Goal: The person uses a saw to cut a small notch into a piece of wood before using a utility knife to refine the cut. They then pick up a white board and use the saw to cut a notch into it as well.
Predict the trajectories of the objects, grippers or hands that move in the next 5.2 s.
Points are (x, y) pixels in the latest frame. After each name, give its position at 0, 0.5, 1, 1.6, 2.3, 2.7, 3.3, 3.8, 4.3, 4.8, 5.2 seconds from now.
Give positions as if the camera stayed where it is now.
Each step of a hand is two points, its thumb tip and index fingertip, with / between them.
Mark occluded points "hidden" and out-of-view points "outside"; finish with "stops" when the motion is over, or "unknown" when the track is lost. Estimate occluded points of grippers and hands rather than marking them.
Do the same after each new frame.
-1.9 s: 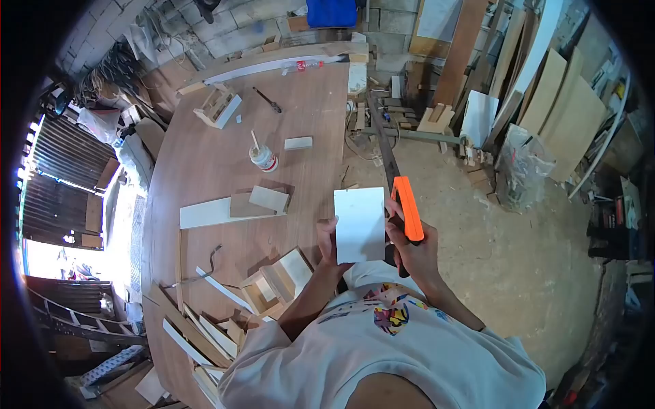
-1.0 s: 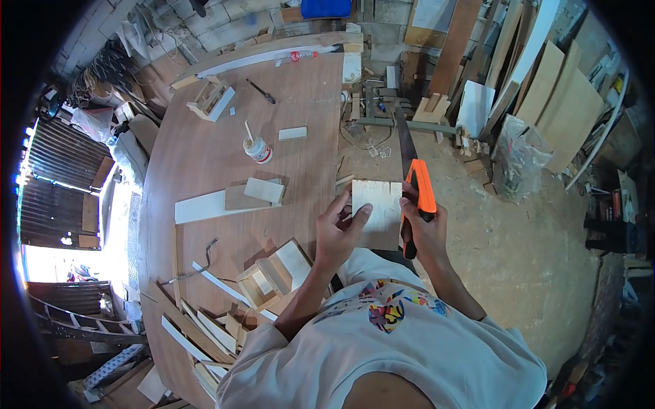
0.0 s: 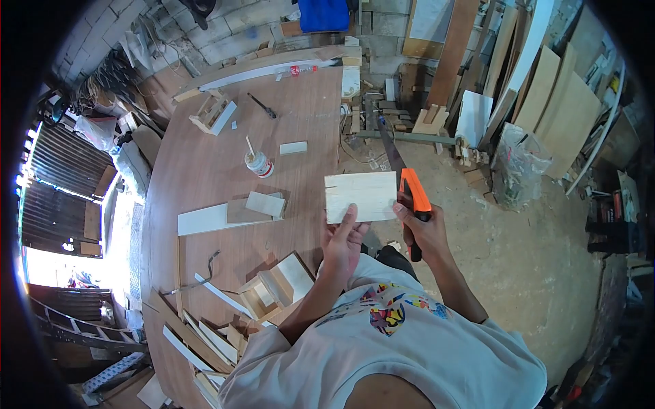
hand saw with orange handle: (400, 170) (415, 168) (411, 169) (411, 172) (411, 174) (406, 178) (403, 179) (399, 181) (401, 185) (396, 192) (391, 192)
wooden block with white face: (360, 197) (373, 205) (371, 205) (373, 205) (373, 204) (369, 206) (364, 207) (360, 208) (359, 215) (357, 216) (351, 205)
left hand: (350, 208)/(344, 194) (367, 223)/(357, 200) (367, 222)/(358, 201) (366, 218)/(360, 200) (366, 217)/(358, 199) (360, 216)/(353, 200) (353, 216)/(349, 201) (348, 213)/(344, 202) (347, 216)/(345, 207) (350, 219)/(345, 207) (357, 215)/(345, 199)
right hand: (396, 206)/(397, 201) (408, 203)/(409, 198) (408, 203)/(408, 198) (409, 203)/(409, 200) (409, 204)/(409, 201) (404, 211)/(404, 208) (396, 215)/(399, 210) (393, 217)/(394, 212) (398, 217)/(397, 215) (394, 220)/(394, 222) (390, 220)/(387, 214)

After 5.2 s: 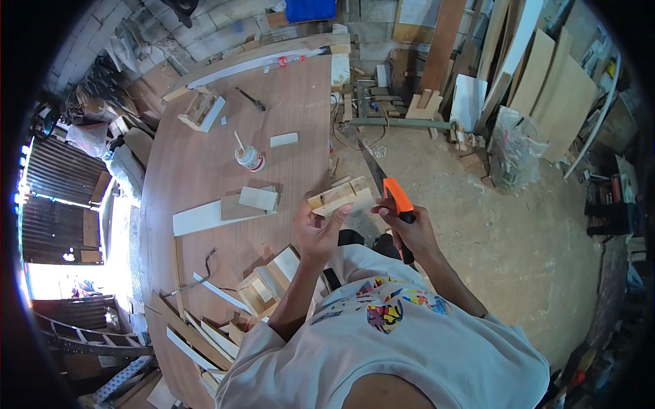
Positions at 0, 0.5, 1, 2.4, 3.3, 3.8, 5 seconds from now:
hand saw with orange handle: (383, 181) (389, 163) (378, 169) (341, 184) (323, 206) (337, 194) (365, 183)
wooden block with white face: (341, 197) (327, 178) (292, 144) (291, 146) (230, 132) (251, 150) (322, 168)
left hand: (346, 207)/(334, 191) (336, 203)/(333, 198) (296, 159)/(295, 159) (280, 164)/(289, 146) (232, 145)/(227, 130) (250, 163)/(247, 149) (331, 181)/(333, 176)
right hand: (383, 211)/(379, 205) (396, 212)/(395, 214) (394, 287)/(417, 282) (374, 298)/(383, 292) (384, 311)/(386, 303) (402, 288)/(419, 284) (396, 305)/(408, 305)

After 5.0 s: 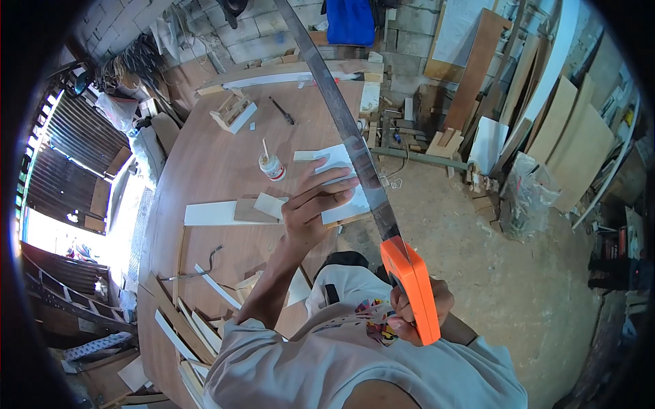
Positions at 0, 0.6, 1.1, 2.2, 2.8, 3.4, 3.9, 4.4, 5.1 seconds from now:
hand saw with orange handle: (379, 204) (350, 216) (372, 212) (338, 222) (386, 198) (373, 206) (377, 203) (358, 209) (363, 209)
wooden block with white face: (343, 185) (296, 144) (316, 155) (268, 120) (306, 138) (318, 153) (323, 155) (290, 113) (299, 126)
left hand: (349, 198)/(352, 193) (292, 155)/(289, 142) (320, 171)/(318, 163) (272, 131)/(264, 117) (308, 155)/(307, 146) (324, 168)/(326, 163) (324, 170)/(330, 165) (279, 132)/(285, 109) (304, 134)/(299, 121)
right hand: (389, 319)/(400, 320) (368, 327)/(375, 324) (376, 335)/(397, 338) (369, 332)/(368, 326) (381, 332)/(392, 331) (379, 328)/(392, 331) (375, 330)/(385, 330) (375, 319)/(394, 325) (376, 323)/(385, 320)

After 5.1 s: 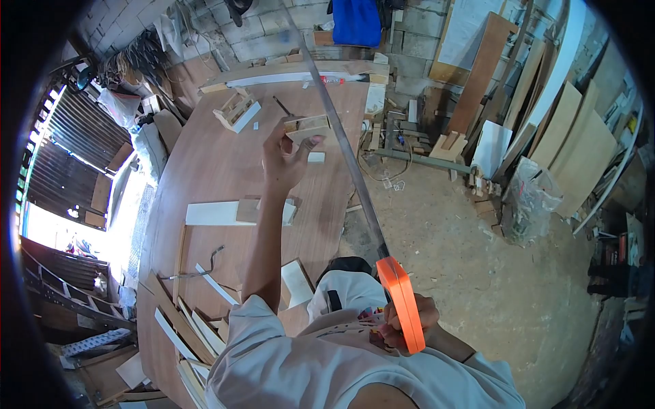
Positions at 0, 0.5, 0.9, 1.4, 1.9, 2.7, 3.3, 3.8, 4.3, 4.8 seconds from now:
hand saw with orange handle: (370, 217) (390, 209) (386, 211) (380, 214) (380, 217) (431, 192) (437, 184) (434, 185) (419, 205) (413, 210)
wooden block with white face: (306, 130) (321, 133) (327, 145) (334, 154) (308, 128) (328, 153) (386, 219) (395, 227) (406, 250) (399, 252)
left hand: (311, 139)/(306, 125) (322, 147)/(324, 143) (328, 158)/(336, 158) (332, 168)/(336, 164) (321, 134)/(322, 126) (317, 162)/(319, 161) (392, 252)/(401, 246) (400, 250)/(421, 224) (400, 276)/(412, 223) (394, 278)/(402, 225)
right hand: (381, 332)/(390, 329) (386, 333)/(397, 331) (388, 327)/(402, 332) (382, 330)/(400, 337) (377, 315)/(400, 326) (412, 293)/(426, 298) (425, 265)/(430, 225) (420, 248)/(421, 239) (426, 254)/(425, 247) (421, 253)/(420, 251)

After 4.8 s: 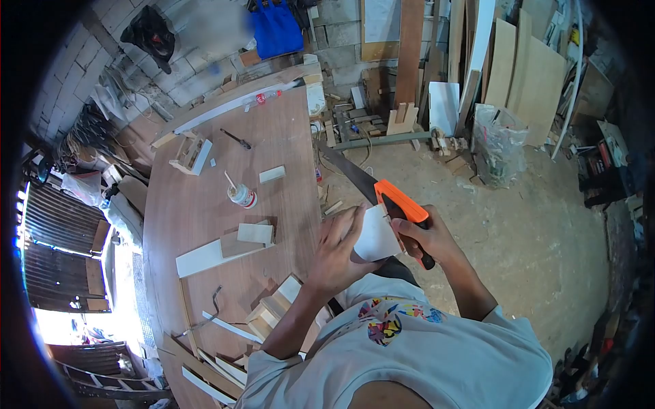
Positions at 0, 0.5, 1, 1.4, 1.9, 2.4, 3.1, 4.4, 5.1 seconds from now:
hand saw with orange handle: (372, 189) (372, 194) (365, 197) (371, 195) (378, 186) (377, 174) (373, 183) (388, 222) (353, 229)
wooden block with white face: (372, 234) (353, 249) (358, 247) (363, 245) (343, 225) (326, 206) (341, 214) (320, 250) (325, 252)
left hand: (379, 260)/(365, 207) (344, 230)/(352, 235) (350, 228)/(357, 231) (358, 227)/(364, 229) (331, 204)/(341, 205) (315, 187)/(320, 180) (330, 192)/(337, 190) (313, 239)/(307, 232) (319, 238)/(318, 231)
right hand: (394, 227)/(393, 226) (383, 233)/(378, 222) (377, 233)/(379, 230) (383, 231)/(384, 227) (386, 227)/(381, 220) (391, 235)/(383, 219) (383, 245)/(377, 234) (384, 240)/(385, 243) (353, 250)/(359, 246)

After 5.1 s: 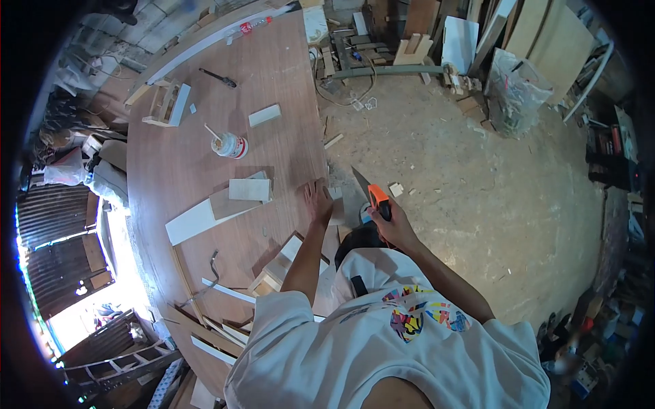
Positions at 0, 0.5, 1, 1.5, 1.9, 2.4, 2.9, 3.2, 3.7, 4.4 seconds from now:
hand saw with orange handle: (370, 191) (355, 205) (345, 204) (344, 198) (330, 172) (329, 161) (319, 155) (330, 159) (315, 153) (332, 161)
right hand: (370, 217)/(377, 211) (357, 252)/(362, 239) (344, 250)/(348, 237) (342, 237)/(347, 223) (318, 185)/(320, 185) (319, 168)/(320, 169) (313, 160)/(312, 161) (322, 169)/(321, 168) (307, 159)/(306, 157) (324, 169)/(324, 168)

